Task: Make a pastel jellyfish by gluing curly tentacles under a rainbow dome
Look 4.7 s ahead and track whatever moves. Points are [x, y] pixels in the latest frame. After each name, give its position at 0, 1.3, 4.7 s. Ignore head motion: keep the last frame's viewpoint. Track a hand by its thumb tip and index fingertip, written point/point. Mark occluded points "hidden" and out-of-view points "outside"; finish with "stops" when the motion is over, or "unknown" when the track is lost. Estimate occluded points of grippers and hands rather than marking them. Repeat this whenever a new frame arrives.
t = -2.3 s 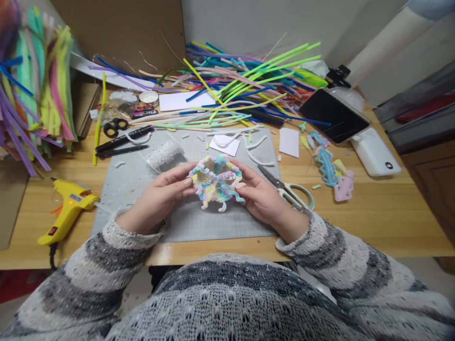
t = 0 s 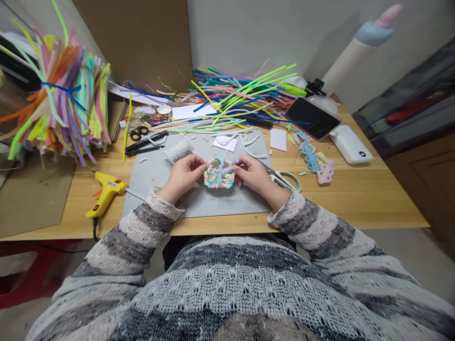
left hand: [209, 169]/[205, 168] [176, 152]/[167, 139] unknown
right hand: [230, 168]/[235, 169] [261, 145]/[259, 146] [256, 151]/[258, 148]

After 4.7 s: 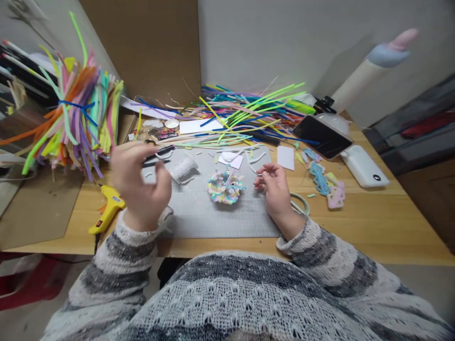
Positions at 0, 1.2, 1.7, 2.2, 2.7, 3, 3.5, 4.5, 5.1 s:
white spool of bead string: [184, 170] [187, 233] [200, 245] [203, 262] [199, 231] [194, 216] [192, 213] [180, 198] [162, 207]
right hand: [263, 172]/[265, 168] [214, 246]/[214, 222] [250, 243]/[245, 244] [270, 245]/[265, 252] [258, 227]/[253, 232] [247, 233]/[245, 236] [243, 229]/[243, 234] [239, 231]/[237, 223] [235, 234]/[231, 230]

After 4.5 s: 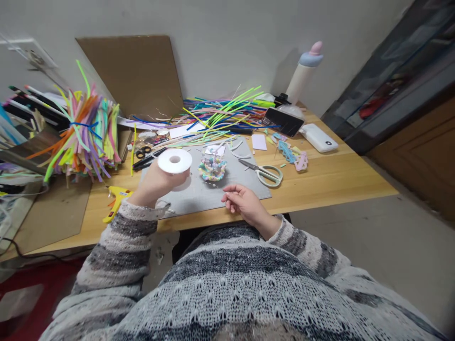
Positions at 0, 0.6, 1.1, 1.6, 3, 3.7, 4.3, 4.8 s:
white spool of bead string: [176, 170] [162, 162] [185, 169] [186, 184] hidden [190, 196] [197, 202] [173, 189]
left hand: [191, 173]/[185, 163] [185, 166]/[175, 149] [201, 174]/[194, 158] [201, 189]/[194, 170] unknown
right hand: [225, 193]/[225, 191] [222, 196]/[221, 197] [208, 194]/[206, 187] [211, 197]/[213, 202] [214, 235]/[217, 239] [218, 215]/[218, 226] [226, 190]/[219, 192] [234, 187]/[233, 196]

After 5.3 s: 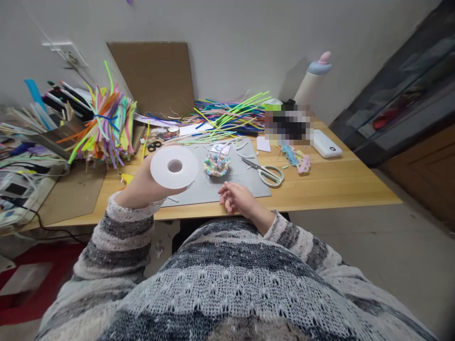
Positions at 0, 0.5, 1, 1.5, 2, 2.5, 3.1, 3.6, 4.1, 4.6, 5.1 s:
white spool of bead string: [174, 170] [166, 148] [183, 174] [184, 169] [177, 172] [178, 177] [176, 163] stops
left hand: [192, 184]/[186, 157] [182, 140]/[187, 140] [199, 166]/[194, 168] [194, 166]/[199, 172] [185, 169]/[187, 171] [186, 174]/[177, 178] [181, 165]/[172, 166] [201, 182]/[202, 185] [200, 184]/[200, 186] [193, 175]/[196, 178] [188, 171]/[190, 174]
right hand: [223, 181]/[220, 192] [220, 186]/[221, 192] [207, 190]/[208, 170] [209, 182]/[208, 180] [209, 185]/[210, 189] [202, 185]/[207, 189] [202, 184]/[205, 183] [205, 183]/[210, 181] [205, 181]/[212, 179] [215, 180]/[213, 181] [217, 184]/[216, 181]

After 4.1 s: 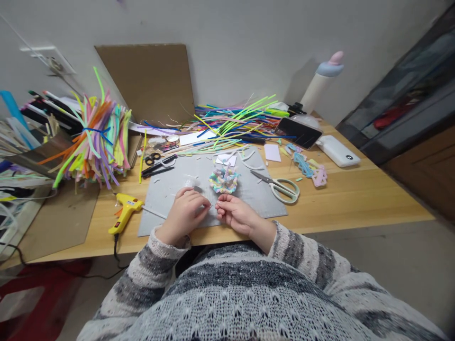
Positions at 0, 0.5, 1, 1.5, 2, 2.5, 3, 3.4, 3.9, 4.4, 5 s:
white-handled scissors: [275, 186] [275, 186] [275, 186] [275, 186] [272, 184] [274, 186] [252, 223] [229, 227] stops
left hand: [207, 206]/[208, 208] [200, 197]/[202, 199] [194, 192]/[195, 195] [192, 192]/[193, 194] [199, 202]/[201, 203] [204, 208]/[205, 208] stops
right hand: [214, 203]/[221, 199] [224, 200]/[222, 200] [228, 206]/[226, 201] [228, 207]/[226, 202] [282, 181]/[279, 180] [281, 189]/[282, 190] [250, 228]/[250, 233] [221, 229]/[231, 235] [219, 227]/[230, 234] stops

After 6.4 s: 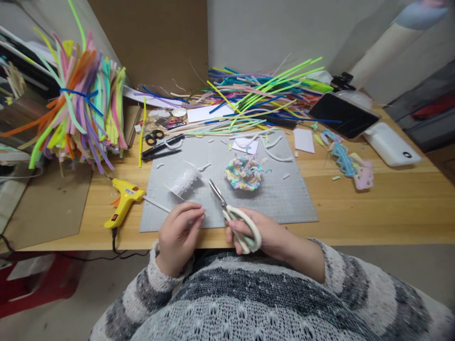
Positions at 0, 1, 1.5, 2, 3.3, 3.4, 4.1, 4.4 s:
white spool of bead string: [185, 181] [188, 182] [190, 182] [202, 168] [201, 173] stops
white-handled scissors: [232, 213] [221, 211] [237, 211] [244, 212] [235, 211] [238, 219] [245, 239] [246, 238]
left hand: [198, 216]/[204, 213] [198, 212]/[202, 203] [188, 190]/[181, 170] [190, 182]/[191, 166] [205, 220]/[204, 224] [203, 219]/[201, 226] [205, 219]/[206, 223] [207, 220]/[206, 225]
right hand: [225, 222]/[229, 225] [209, 235]/[221, 216] [224, 232]/[235, 216] [233, 234]/[243, 218] [226, 223]/[238, 221] [229, 232]/[242, 229] [241, 256]/[254, 247] [241, 256]/[254, 246]

